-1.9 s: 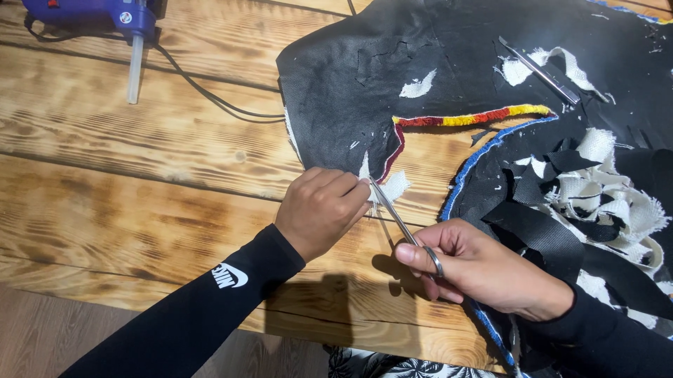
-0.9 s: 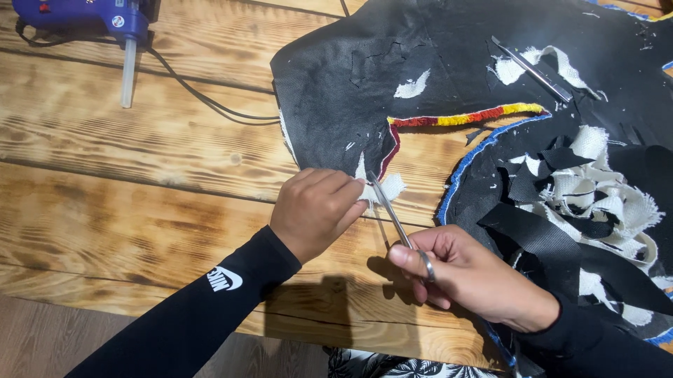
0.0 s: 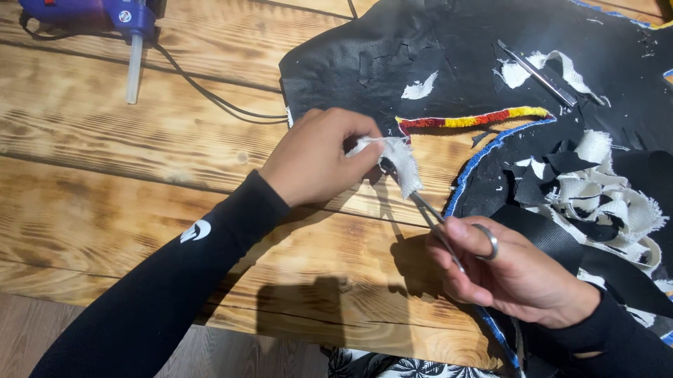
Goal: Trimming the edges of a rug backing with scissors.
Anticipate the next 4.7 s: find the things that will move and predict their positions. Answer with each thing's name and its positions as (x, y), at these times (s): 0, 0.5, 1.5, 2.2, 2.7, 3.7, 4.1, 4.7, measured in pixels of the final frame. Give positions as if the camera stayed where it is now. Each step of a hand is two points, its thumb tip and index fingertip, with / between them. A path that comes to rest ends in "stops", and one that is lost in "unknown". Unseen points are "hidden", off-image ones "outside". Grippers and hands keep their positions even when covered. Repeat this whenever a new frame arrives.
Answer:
steel scissors: (439, 224) (466, 227) (506, 79) (523, 172) (492, 170) (473, 188) stops
bird-shaped tufted rug with black backing: (515, 94) (524, 93) (548, 98) (521, 97) (512, 84) (508, 84) stops
left hand: (382, 145)/(378, 147) (414, 137)/(411, 128) (422, 176)/(411, 129) (400, 156)/(398, 103) (390, 167)/(398, 125) (392, 165)/(395, 128) (392, 164)/(395, 125) (391, 166)/(396, 121)
right hand: (456, 218)/(452, 265) (499, 246)/(503, 292) (451, 134)/(473, 133) (546, 218)/(569, 212) (524, 208)/(568, 184) (490, 226)/(516, 215) (492, 228)/(522, 215) (490, 230)/(522, 214)

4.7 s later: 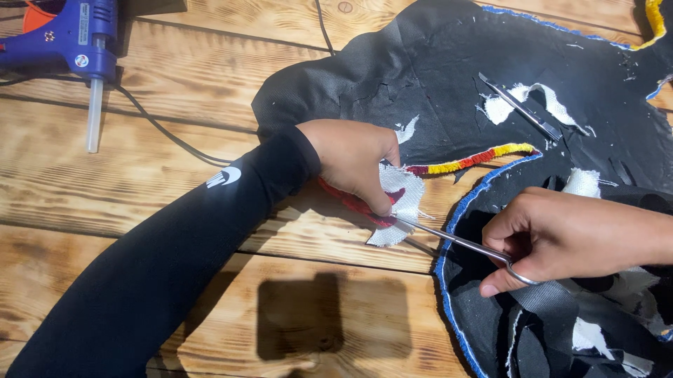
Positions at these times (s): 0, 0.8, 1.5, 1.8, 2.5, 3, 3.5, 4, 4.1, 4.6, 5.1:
steel scissors: (470, 245) (470, 247) (474, 246) (472, 246) (477, 246) (478, 238) (477, 229) (478, 230) (483, 231) (509, 244) (509, 244)
left hand: (382, 219)/(385, 162) (384, 218)/(387, 169) (383, 218)/(388, 167) (384, 218)/(388, 166) (384, 219)/(390, 168) (383, 220)/(389, 165) (382, 220)/(383, 178) (381, 220)/(388, 168) (385, 218)/(385, 176) (382, 220)/(385, 167) (381, 221)/(384, 162)
right hand: (493, 294)/(525, 272) (495, 292)/(524, 271) (497, 294)/(537, 273) (491, 296)/(524, 274) (496, 298)/(528, 273) (503, 285)/(551, 257) (505, 275)/(553, 240) (506, 275)/(554, 238) (511, 280)/(559, 247) (538, 291)/(589, 272) (535, 292)/(583, 273)

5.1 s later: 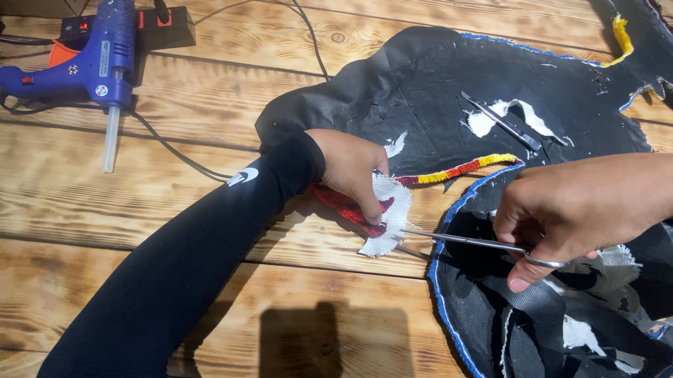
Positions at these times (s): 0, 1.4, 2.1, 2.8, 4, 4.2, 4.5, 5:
steel scissors: (489, 244) (461, 246) (457, 250) (455, 252) (452, 255) stops
left hand: (372, 227)/(376, 175) (373, 228)/(378, 180) (371, 228)/(377, 183) (369, 229)/(375, 182) (373, 234)/(381, 187) (373, 233)/(382, 188) (373, 234)/(382, 189) (376, 226)/(379, 184)
right hand: (514, 286)/(556, 267) (481, 288)/(520, 267) (471, 295)/(497, 279) (466, 284)/(494, 279) (465, 293)/(498, 272) (464, 294)/(496, 274) stops

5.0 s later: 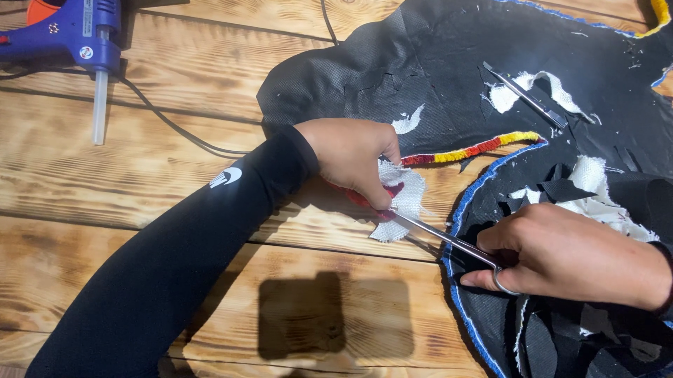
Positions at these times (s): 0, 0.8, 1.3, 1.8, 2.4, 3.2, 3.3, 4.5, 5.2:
steel scissors: (461, 245) (458, 244) (465, 243) (465, 244) (470, 243) (472, 245) (472, 246) (483, 239) (489, 233)
left hand: (383, 213)/(386, 166) (382, 209)/(381, 176) (385, 209)/(379, 189) (384, 210)/(384, 172) (386, 211)/(384, 180) (389, 218)/(387, 177) (389, 218)/(389, 172) (392, 217)/(394, 166) (396, 220)/(405, 167)
right hand: (471, 287)/(513, 267) (471, 284)/(508, 273) (476, 289)/(522, 271) (473, 291)/(519, 278) (483, 291)/(519, 284) (477, 296)/(520, 288) (476, 295)/(518, 286) (500, 288)/(544, 280) (503, 281)/(556, 270)

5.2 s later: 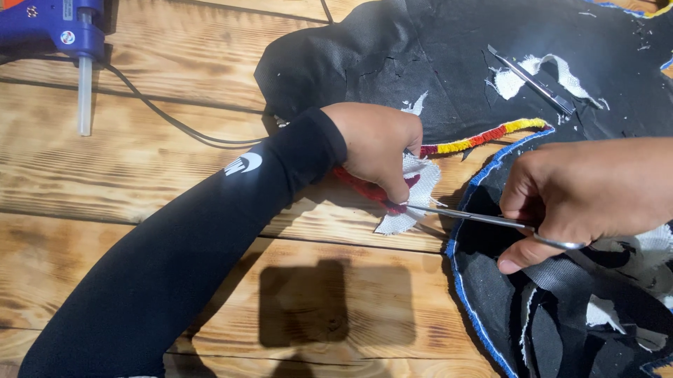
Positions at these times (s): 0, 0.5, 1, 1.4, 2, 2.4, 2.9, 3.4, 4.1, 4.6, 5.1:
steel scissors: (494, 220) (506, 222) (501, 219) (557, 187) outside outside outside outside outside outside outside
bird-shaped tufted rug with black backing: (515, 106) (517, 108) (512, 110) (527, 93) (527, 86) (494, 93) (489, 82) (529, 77) (506, 89) (518, 67) (580, 31)
left hand: (399, 208)/(407, 154) (398, 208)/(401, 164) (400, 206)/(412, 150) (410, 201)/(414, 150) (411, 186)/(396, 160) (398, 172)/(373, 139) (405, 159)/(379, 129) (402, 162)/(372, 131) (401, 160)/(372, 127) (466, 88)/(442, 89) (551, 129)/(528, 116)
right hand: (509, 268)/(564, 256) (525, 265)/(582, 238) (518, 265)/(574, 241) (554, 232)/(583, 227) outside outside outside outside (664, 157)/(665, 150) (648, 72)/outside outside

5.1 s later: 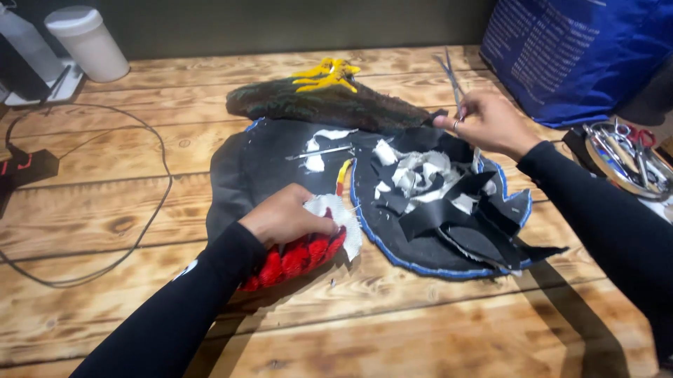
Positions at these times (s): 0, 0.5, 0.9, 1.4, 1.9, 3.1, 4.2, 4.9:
steel scissors: (455, 89) (396, 244) (418, 256) (416, 270) (409, 272) (407, 289) stops
bird-shaped tufted rug with black backing: (334, 165) (330, 160) (325, 161) (327, 169) (318, 175) (316, 187) (311, 190) (310, 191)
left hand: (334, 228)/(326, 222) (342, 250)/(334, 245) (348, 264)/(335, 247) (350, 281)/(329, 244) (346, 287)/(329, 251) (344, 298)/(336, 254) (348, 294)/(335, 267) (347, 291)/(335, 265)
right hand: (440, 118)/(469, 114) (426, 274)/(441, 259) (445, 286)/(457, 263) (449, 295)/(469, 272) (443, 299)/(464, 274) (438, 319)/(465, 289) (439, 318)/(465, 277) (439, 310)/(455, 281)

